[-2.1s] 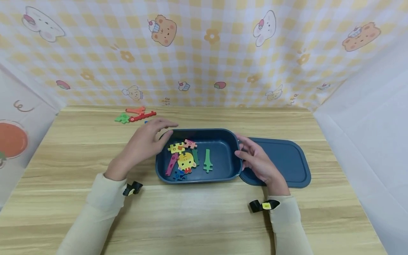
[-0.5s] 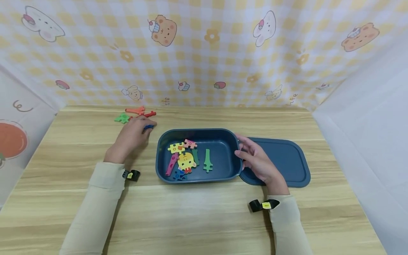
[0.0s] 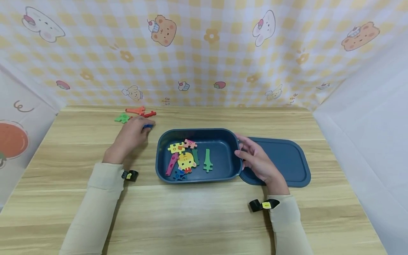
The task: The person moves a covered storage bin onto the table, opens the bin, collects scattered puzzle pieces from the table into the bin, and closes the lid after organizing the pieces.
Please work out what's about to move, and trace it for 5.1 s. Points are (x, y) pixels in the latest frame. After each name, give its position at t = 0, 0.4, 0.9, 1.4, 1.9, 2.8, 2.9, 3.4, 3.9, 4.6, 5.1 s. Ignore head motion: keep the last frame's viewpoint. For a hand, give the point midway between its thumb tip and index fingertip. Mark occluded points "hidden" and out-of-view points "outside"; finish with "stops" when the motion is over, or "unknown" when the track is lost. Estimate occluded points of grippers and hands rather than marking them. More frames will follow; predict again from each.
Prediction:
small blue puzzle piece: (149, 126) (149, 128) (149, 132) (151, 132) (163, 139) (181, 150) (182, 151) stops
left hand: (148, 127) (149, 129) (149, 133) (153, 132) (165, 137) (181, 147) (182, 147) (184, 148) (176, 141) (147, 125) (143, 117)

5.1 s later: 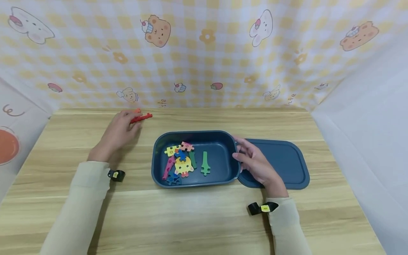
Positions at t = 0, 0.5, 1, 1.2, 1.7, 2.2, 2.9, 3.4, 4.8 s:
long red puzzle piece: (141, 118) (142, 119) (142, 121) (142, 121) (142, 122) (140, 128) (147, 132) (165, 138) (187, 158)
left hand: (138, 119) (139, 121) (138, 122) (137, 122) (137, 122) (136, 130) (144, 135) (160, 141) (181, 153)

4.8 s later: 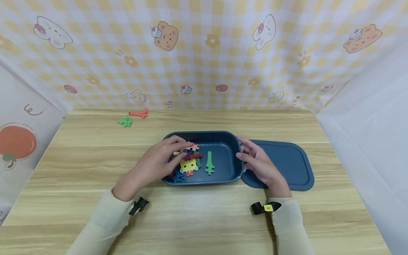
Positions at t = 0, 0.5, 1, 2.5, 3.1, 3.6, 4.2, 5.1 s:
short green puzzle piece: (126, 122) (126, 122) (126, 122) (126, 122) (128, 123) (126, 125) (125, 126) (127, 132)
left hand: (187, 152) (182, 148) (175, 142) (133, 119) (129, 123) (128, 126) (128, 126) (131, 133)

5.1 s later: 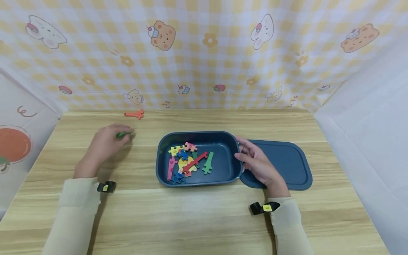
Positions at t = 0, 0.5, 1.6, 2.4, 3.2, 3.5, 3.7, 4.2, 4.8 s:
short green puzzle piece: (124, 134) (128, 137) (157, 141) hidden (185, 154) (172, 150) stops
left hand: (128, 134) (134, 137) (158, 143) (174, 151) (186, 157) (182, 154) (176, 148) (160, 136) (137, 118)

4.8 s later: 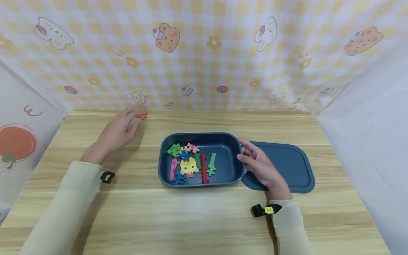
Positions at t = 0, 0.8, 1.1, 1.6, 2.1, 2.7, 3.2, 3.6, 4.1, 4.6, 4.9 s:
orange puzzle piece: (142, 115) (142, 115) (142, 116) (141, 119) (138, 122) (148, 128) (161, 134) (170, 137) (179, 143) (188, 147) (192, 149)
left hand: (140, 118) (139, 116) (139, 117) (139, 120) (133, 122) (145, 130) (159, 137) (166, 141) (175, 147) (183, 151) (188, 155)

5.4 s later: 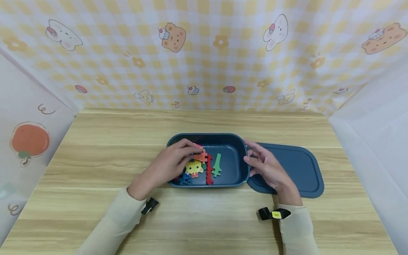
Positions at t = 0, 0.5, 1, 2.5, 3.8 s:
left hand: (195, 156) (171, 145) (165, 147) stops
right hand: (243, 149) (243, 149) (243, 149) (293, 162) (321, 174)

